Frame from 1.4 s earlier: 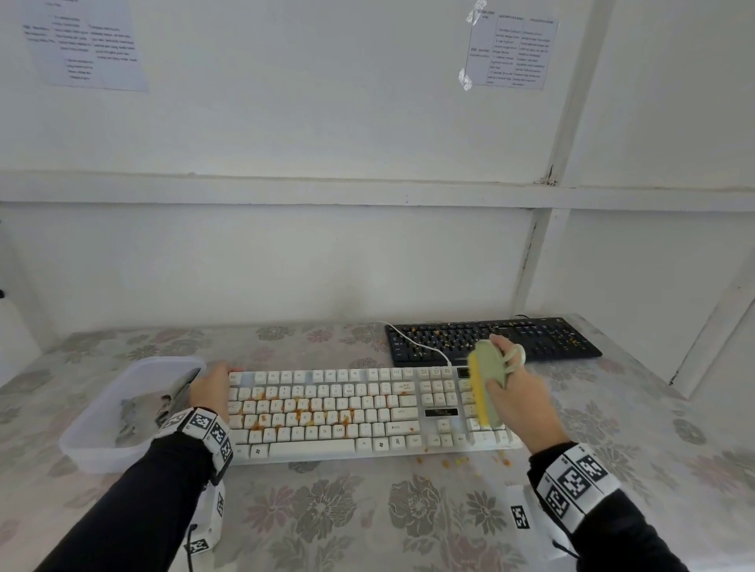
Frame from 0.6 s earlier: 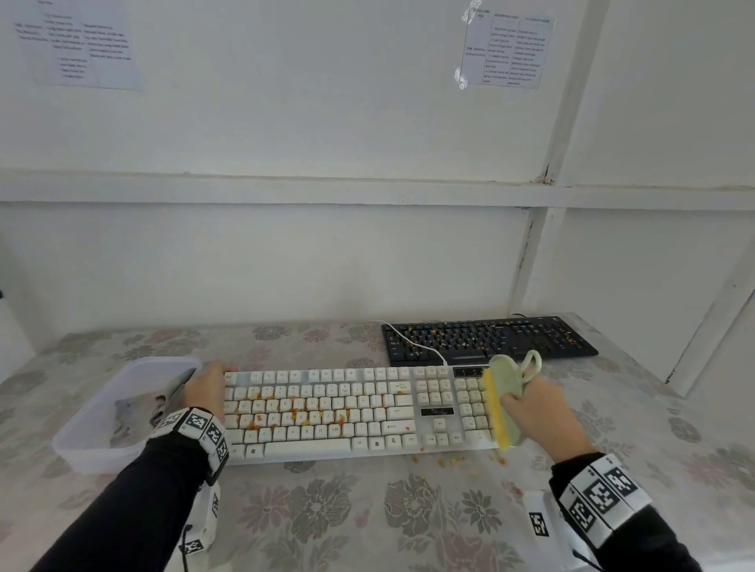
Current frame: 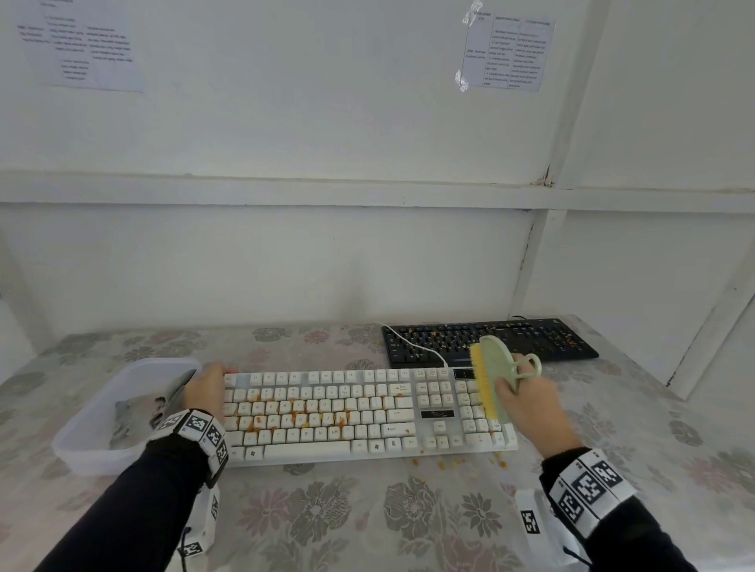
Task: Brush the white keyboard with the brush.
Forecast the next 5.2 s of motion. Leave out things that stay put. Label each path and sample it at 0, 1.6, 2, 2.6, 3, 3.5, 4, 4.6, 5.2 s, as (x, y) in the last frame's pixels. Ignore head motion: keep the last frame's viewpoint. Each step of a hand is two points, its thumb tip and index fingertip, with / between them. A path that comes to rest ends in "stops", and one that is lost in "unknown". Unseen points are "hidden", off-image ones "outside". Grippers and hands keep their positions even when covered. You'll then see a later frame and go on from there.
pale green scrub brush with yellow bristles: (492, 377) (513, 414) (507, 373) (484, 381) (456, 416) (409, 392) (411, 368) (420, 378) (406, 377)
right hand: (499, 376)/(502, 369) (515, 401)/(524, 406) (512, 373)/(520, 374) (492, 380)/(498, 399) (461, 407)/(469, 416) (418, 386)/(423, 406) (418, 368)/(415, 353) (429, 384)/(422, 366) (413, 378)/(408, 365)

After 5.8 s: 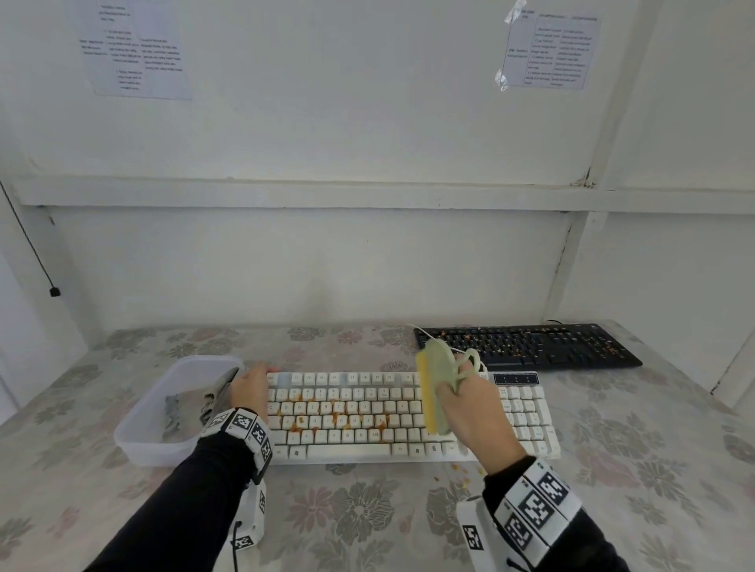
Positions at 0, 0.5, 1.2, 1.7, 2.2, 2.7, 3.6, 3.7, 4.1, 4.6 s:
pale green scrub brush with yellow bristles: (436, 384) (436, 426) (439, 414) (415, 421) (412, 403) (404, 372) (398, 420) (401, 422) (383, 403) (379, 375)
right hand: (442, 382)/(441, 380) (443, 408)/(441, 410) (444, 402)/(444, 405) (420, 407)/(420, 403) (418, 395)/(420, 403) (409, 372)/(412, 368) (405, 410)/(405, 412) (404, 403)/(405, 402) (389, 396)/(392, 405) (382, 380)/(377, 366)

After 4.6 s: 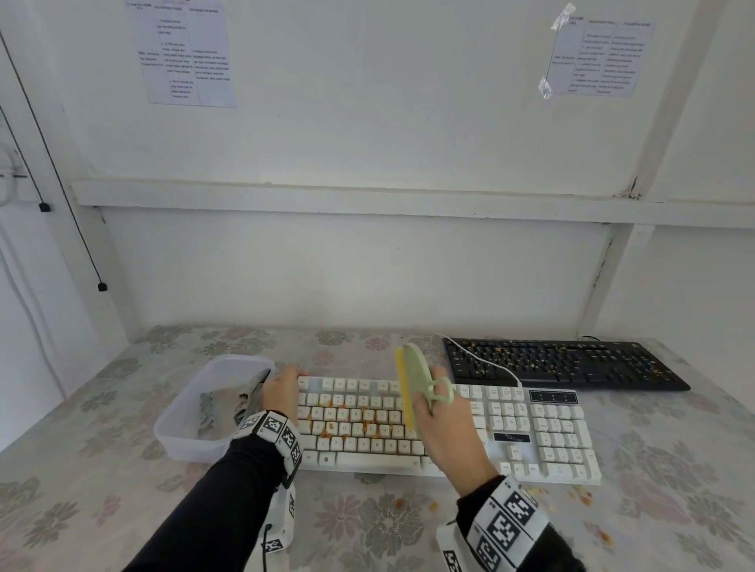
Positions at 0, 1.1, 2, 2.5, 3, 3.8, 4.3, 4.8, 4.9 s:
pale green scrub brush with yellow bristles: (413, 386) (404, 429) (420, 399) (436, 384) (455, 424) (495, 390) (507, 384) (505, 401) (501, 388)
right hand: (417, 391)/(411, 377) (414, 410)/(415, 419) (423, 398)/(423, 392) (439, 386)/(440, 385) (461, 412)/(463, 423) (502, 391)/(506, 371) (512, 387)/(512, 375) (511, 404)/(507, 396) (508, 395)/(506, 381)

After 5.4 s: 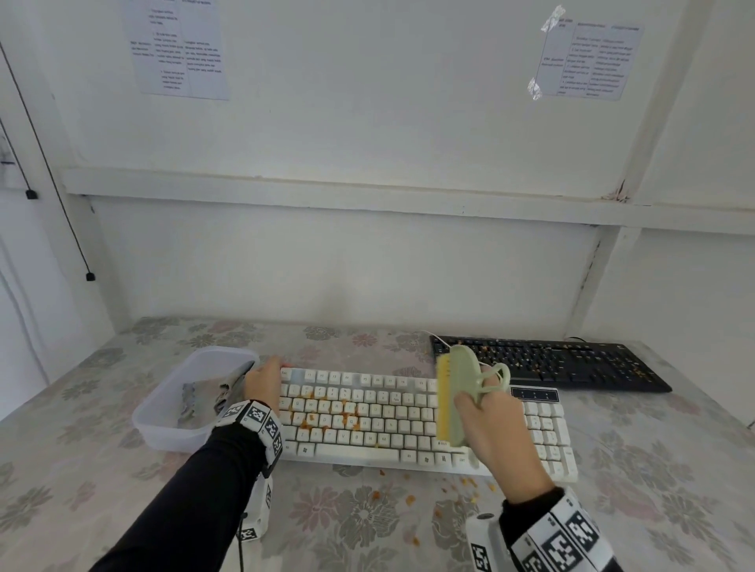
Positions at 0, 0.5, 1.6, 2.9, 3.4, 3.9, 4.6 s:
pale green scrub brush with yellow bristles: (458, 393) (413, 428) (358, 413) (348, 417) (344, 404) (362, 389) (358, 409)
right hand: (461, 393)/(465, 416) (421, 415)/(417, 420) (366, 408)/(365, 430) (357, 418)/(355, 432) (349, 400)/(346, 387) (364, 392)/(365, 375) (359, 409)/(363, 399)

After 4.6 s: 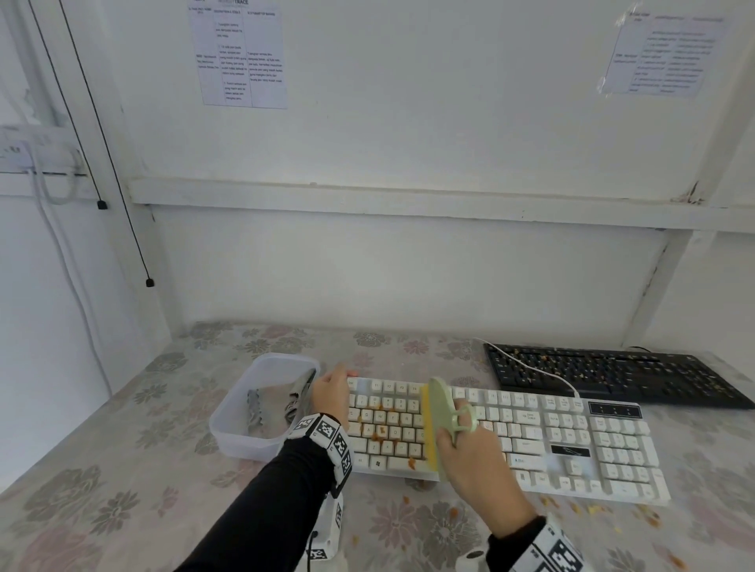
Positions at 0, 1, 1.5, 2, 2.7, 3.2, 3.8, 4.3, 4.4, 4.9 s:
pale green scrub brush with yellow bristles: (438, 423) (455, 404) (467, 408) (471, 444) (502, 399) (495, 442) (463, 447) (430, 438) (433, 451) (404, 437)
right hand: (440, 424)/(441, 413) (458, 408)/(455, 395) (472, 414)/(467, 410) (479, 439)/(481, 452) (507, 405)/(504, 402) (502, 432)/(505, 447) (470, 426)/(475, 438) (437, 424)/(449, 450) (437, 420)/(449, 444) (409, 420)/(417, 447)

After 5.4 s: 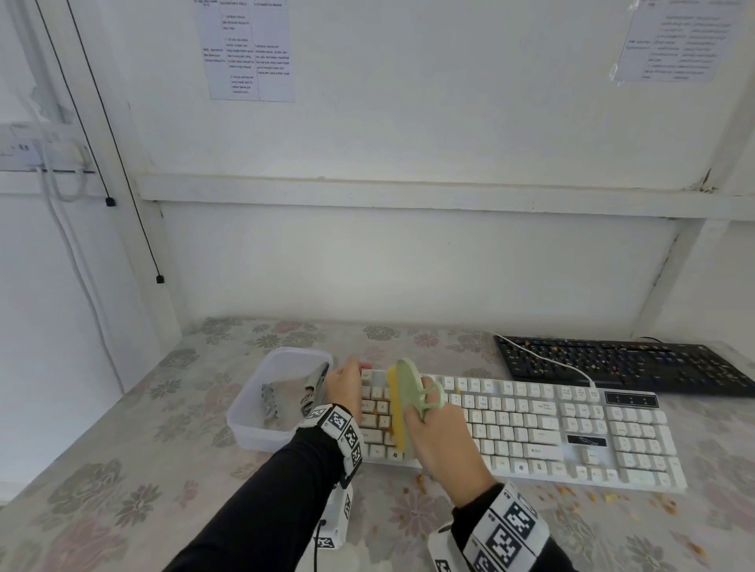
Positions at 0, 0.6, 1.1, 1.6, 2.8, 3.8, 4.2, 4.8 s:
pale green scrub brush with yellow bristles: (405, 405) (390, 409) (390, 391) (404, 380) (412, 404) (415, 386) (415, 400) (405, 412)
right hand: (406, 395)/(401, 396) (393, 401)/(388, 401) (391, 389)/(389, 383) (404, 384)/(401, 377) (413, 401)/(410, 398) (416, 393)/(412, 387) (419, 402)/(415, 408) (413, 413)/(412, 421)

